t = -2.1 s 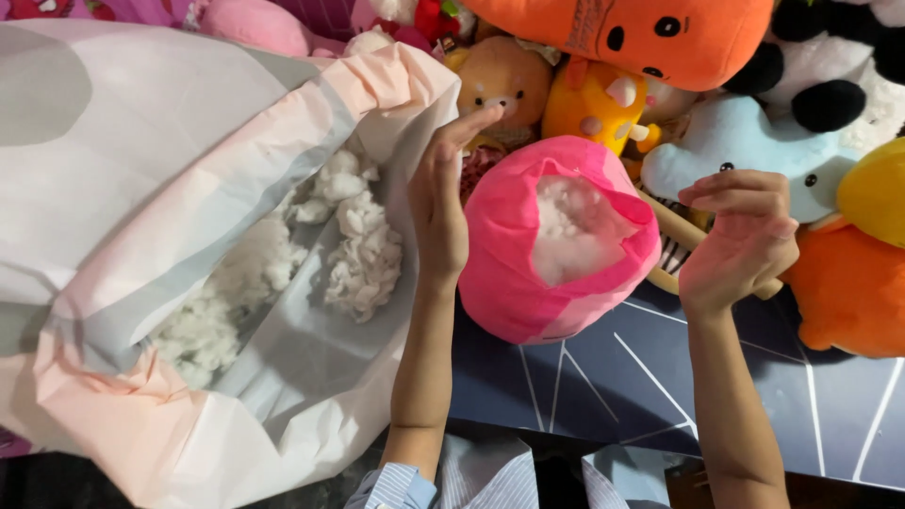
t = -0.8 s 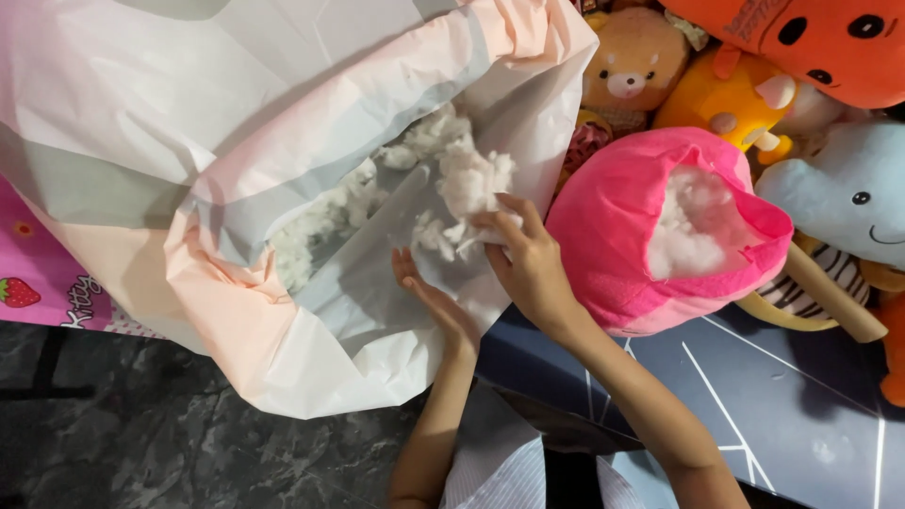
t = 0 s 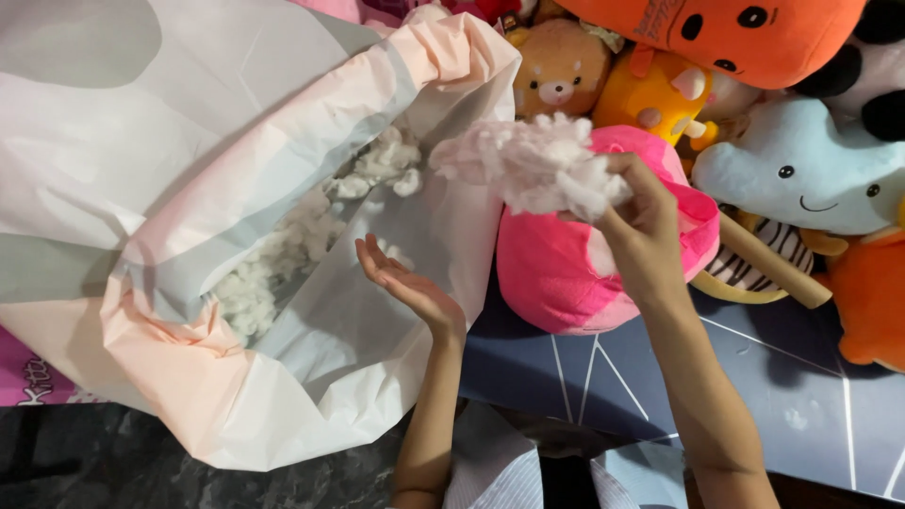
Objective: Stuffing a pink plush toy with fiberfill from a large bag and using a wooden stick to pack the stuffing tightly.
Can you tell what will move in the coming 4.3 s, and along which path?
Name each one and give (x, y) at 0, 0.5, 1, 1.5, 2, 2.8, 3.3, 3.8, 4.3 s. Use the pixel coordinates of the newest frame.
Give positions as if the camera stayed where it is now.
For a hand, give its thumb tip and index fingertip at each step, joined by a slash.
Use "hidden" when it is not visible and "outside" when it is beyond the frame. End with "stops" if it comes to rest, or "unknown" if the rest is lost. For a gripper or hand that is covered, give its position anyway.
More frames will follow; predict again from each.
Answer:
pink plush toy: (587, 247) (587, 247) (629, 224) (642, 210) (637, 197) (638, 204) (643, 205) (629, 210) (612, 213)
wooden stick: (764, 257) (764, 257) (764, 257) (764, 257) (764, 257) (755, 223) (806, 230) (664, 221) (649, 194)
clump of white fiberfill: (534, 167) (744, 187) (654, 187) (636, 179) (611, 197) (673, 175) (673, 175) hidden hidden
left hand: (376, 276)/(361, 242) (591, 158)/(584, 120) (627, 147)/(631, 138) (650, 102)/(648, 113) (649, 110)/(649, 122) (626, 154)/(648, 146) (622, 153)/(653, 97) (629, 139)/(631, 139) (596, 138)/(599, 148)
right hand: (585, 198)/(591, 172) (808, 216)/(827, 168) (662, 221)/(661, 176) (653, 210)/(631, 183) (646, 193)/(619, 158) (781, 250)/(794, 210) (841, 269)/(866, 216) (692, 228)/(698, 190) (666, 202)/(669, 171)

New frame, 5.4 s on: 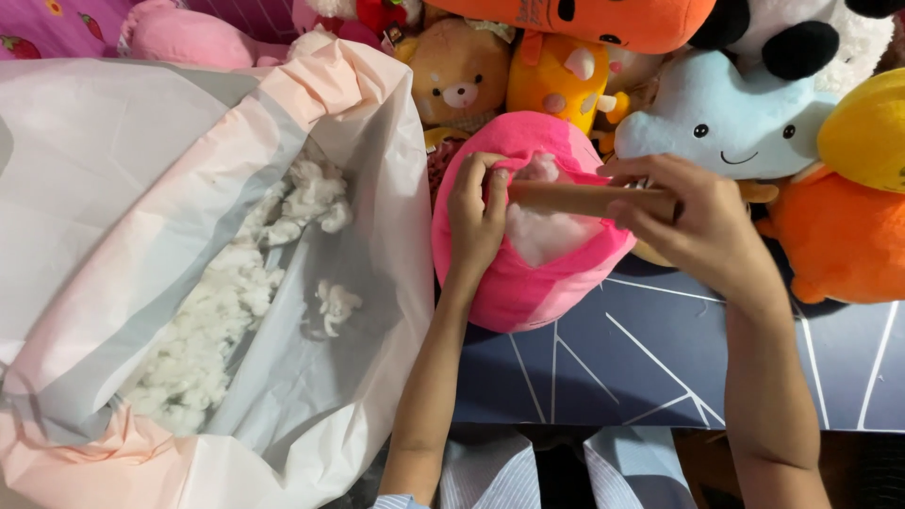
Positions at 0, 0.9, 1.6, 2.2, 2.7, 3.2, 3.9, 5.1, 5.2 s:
wooden stick: (594, 201) (571, 189) (579, 184) (647, 199) (579, 197) (575, 208) (568, 208) (639, 213) (662, 214)
left hand: (505, 175)/(513, 168) (494, 176)/(508, 191) (500, 178)/(515, 187) (512, 187)/(519, 180) (504, 177)/(522, 189) (495, 177)/(510, 188) stops
right hand: (616, 218)/(611, 177) (572, 182)/(561, 210) (611, 179)/(592, 201) (807, 189)/(748, 217) (618, 193)/(595, 212) (632, 176)/(597, 223) (616, 197)/(602, 215) (731, 196)/(704, 226) (799, 220)/(747, 235)

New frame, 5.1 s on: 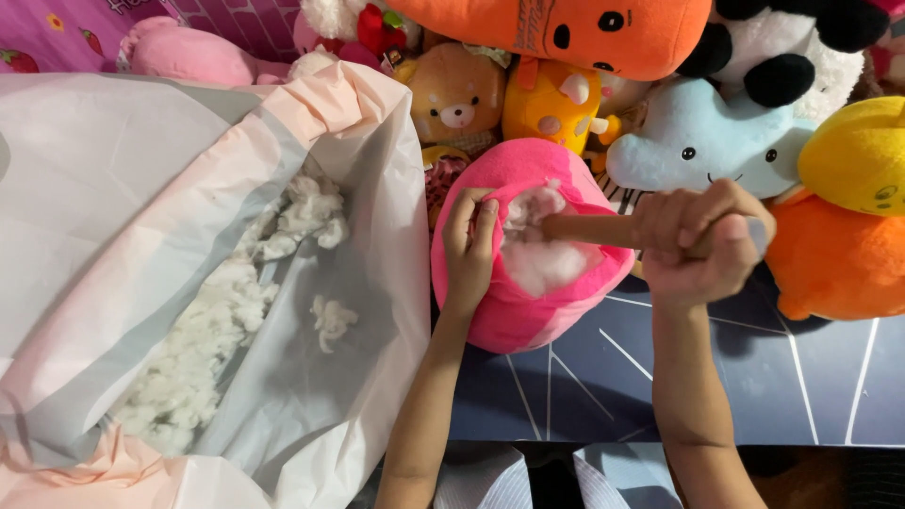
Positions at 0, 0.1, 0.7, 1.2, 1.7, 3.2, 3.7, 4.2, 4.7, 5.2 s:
wooden stick: (636, 232) (660, 234) (654, 220) (599, 219) (595, 219) (596, 223) (588, 233) (635, 246) (677, 239) (614, 229)
right hand: (727, 216)/(700, 245) (795, 241)/(744, 255) (795, 232)/(740, 243) (672, 209)/(641, 231) (664, 208)/(633, 232) (661, 230)/(633, 244) (664, 257)/(630, 266) (729, 250)/(689, 272) (779, 215)/(746, 249) (631, 184)/(627, 224)

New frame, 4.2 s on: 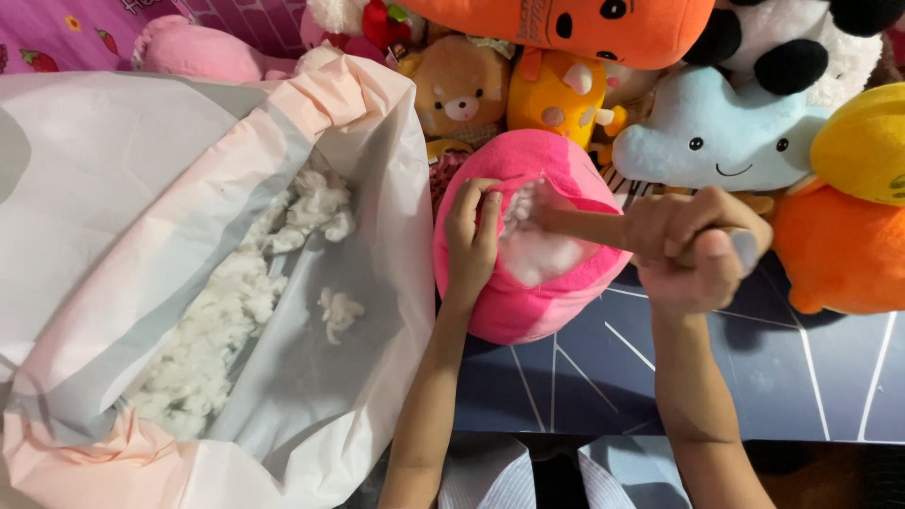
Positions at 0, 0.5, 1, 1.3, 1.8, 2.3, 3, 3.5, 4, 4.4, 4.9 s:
wooden stick: (629, 233) (670, 227) (610, 218) (601, 215) (630, 236) (653, 226) (622, 197) (621, 220) (671, 235) (646, 235) (619, 211)
left hand: (495, 190)/(507, 194) (497, 198)/(505, 193) (501, 194)/(513, 197) (515, 198)/(524, 196) (500, 203)/(508, 199) (503, 206)/(510, 200) (507, 199)/(515, 202) (503, 201)/(514, 200) (500, 204)/(509, 197) (504, 202)/(511, 196) (508, 198)/(517, 200)
right hand: (718, 235)/(682, 259) (767, 200)/(737, 235) (626, 174)/(623, 214) (600, 171)/(604, 205) (658, 211)/(659, 236) (707, 249)/(695, 258) (662, 173)/(646, 204) (669, 208)/(648, 229) (760, 246)/(732, 261) (678, 270)/(672, 281) (652, 198)/(636, 222)

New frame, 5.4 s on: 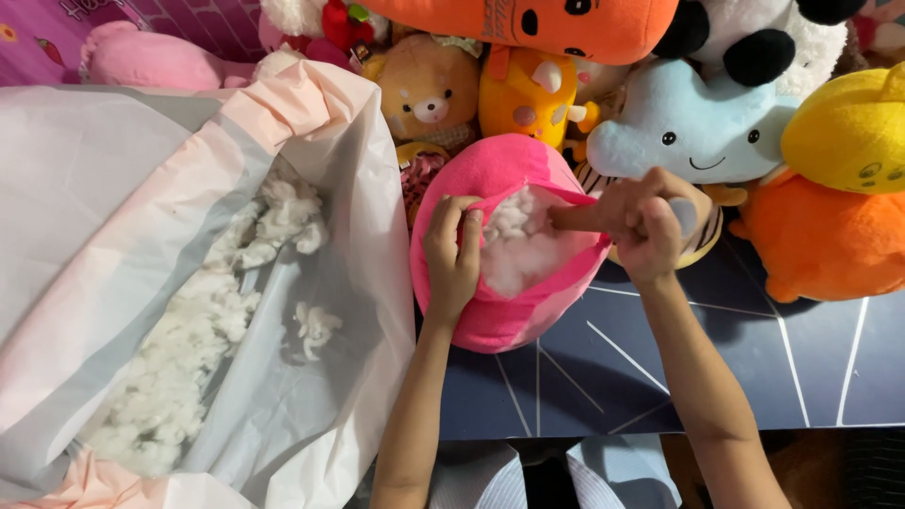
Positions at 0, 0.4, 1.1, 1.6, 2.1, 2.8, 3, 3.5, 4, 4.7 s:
wooden stick: (611, 216) (595, 214) (590, 220) (612, 230) (607, 231) (632, 224) (608, 229) (608, 250) (612, 225) (574, 239)
right hand: (652, 196)/(633, 224) (611, 171)/(600, 209) (609, 180)/(599, 216) (696, 223)/(662, 248) (659, 247)/(635, 257) (731, 213)/(691, 240) (679, 224)/(646, 243) (742, 262)/(696, 269) (755, 193)/(702, 222) (710, 206)/(669, 232)

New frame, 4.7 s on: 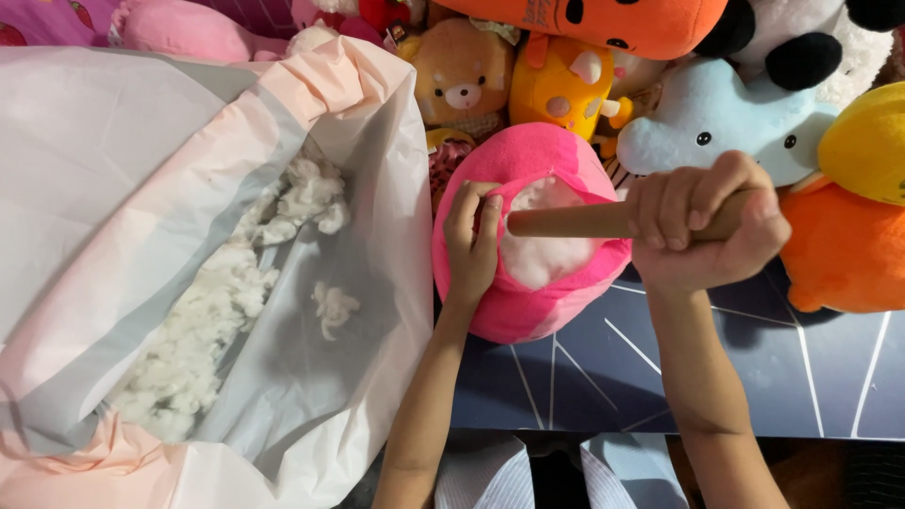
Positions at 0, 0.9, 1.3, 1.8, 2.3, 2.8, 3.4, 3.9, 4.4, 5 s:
wooden stick: (622, 219) (607, 209) (569, 186) (615, 210) (649, 205) (721, 210) (690, 221) stops
left hand: (498, 201)/(505, 197) (488, 196)/(501, 197) (488, 194)/(502, 208) (483, 190)/(502, 199) (488, 198)/(498, 196) (488, 196)/(499, 193) (478, 199)/(501, 198) (352, 264)/(390, 239) (234, 425)/(210, 398) (267, 398)/(248, 372)
right hand: (759, 198)/(709, 224) (735, 185)/(686, 212) (622, 160)/(587, 187) (765, 220)/(697, 238) (812, 199)/(749, 215) (664, 138)/(665, 154) (760, 159)/(679, 154) (652, 236)/(611, 244) (294, 363)/(261, 329) (314, 327)/(286, 315)

